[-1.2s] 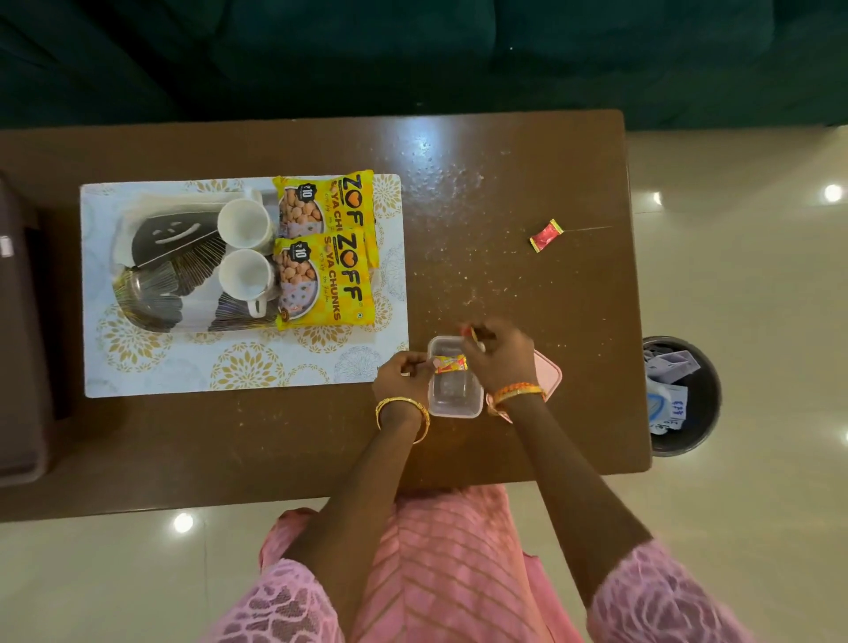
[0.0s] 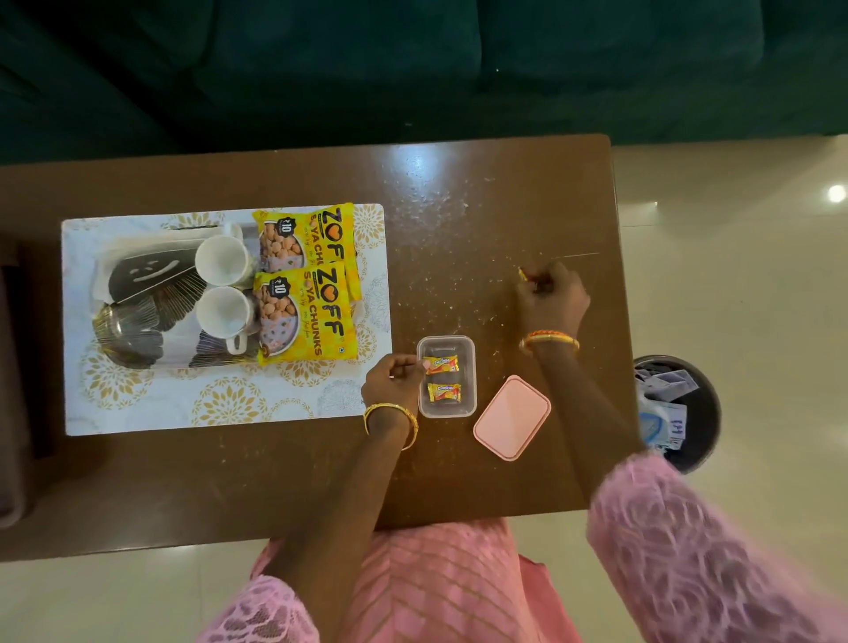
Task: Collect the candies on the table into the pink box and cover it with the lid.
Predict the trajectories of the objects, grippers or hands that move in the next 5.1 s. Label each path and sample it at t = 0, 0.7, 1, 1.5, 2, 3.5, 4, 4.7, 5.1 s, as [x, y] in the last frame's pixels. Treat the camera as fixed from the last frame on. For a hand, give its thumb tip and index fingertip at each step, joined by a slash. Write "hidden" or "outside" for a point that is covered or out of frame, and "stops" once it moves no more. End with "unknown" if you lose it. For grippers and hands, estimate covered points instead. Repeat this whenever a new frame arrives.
clear plastic box: [447, 377] [448, 377] [451, 380] [443, 375] [445, 378] [419, 380] [157, 517] [110, 380] [148, 334]
pink lid: [511, 418] [513, 415] [522, 415] [463, 375] [446, 392] [417, 375] [139, 521] [103, 374] [144, 325]
red and yellow wrapped candy: [527, 277] [464, 385] [464, 385] hidden hidden hidden hidden hidden hidden
left hand: [427, 361]/[418, 362] [429, 368]/[420, 374] [431, 371]/[424, 371] [423, 378]/[419, 366] [416, 389]/[417, 372] [397, 392]/[384, 388] [99, 426]/[160, 465] [69, 360]/[87, 370] [121, 353]/[135, 354]
right hand: [533, 283]/[531, 280] [495, 406]/[553, 410] [518, 401]/[539, 403] [435, 376]/[474, 352] [436, 376]/[471, 355] [435, 381]/[439, 383] [177, 467]/[204, 477] [130, 385]/[168, 384] [175, 344]/[199, 342]

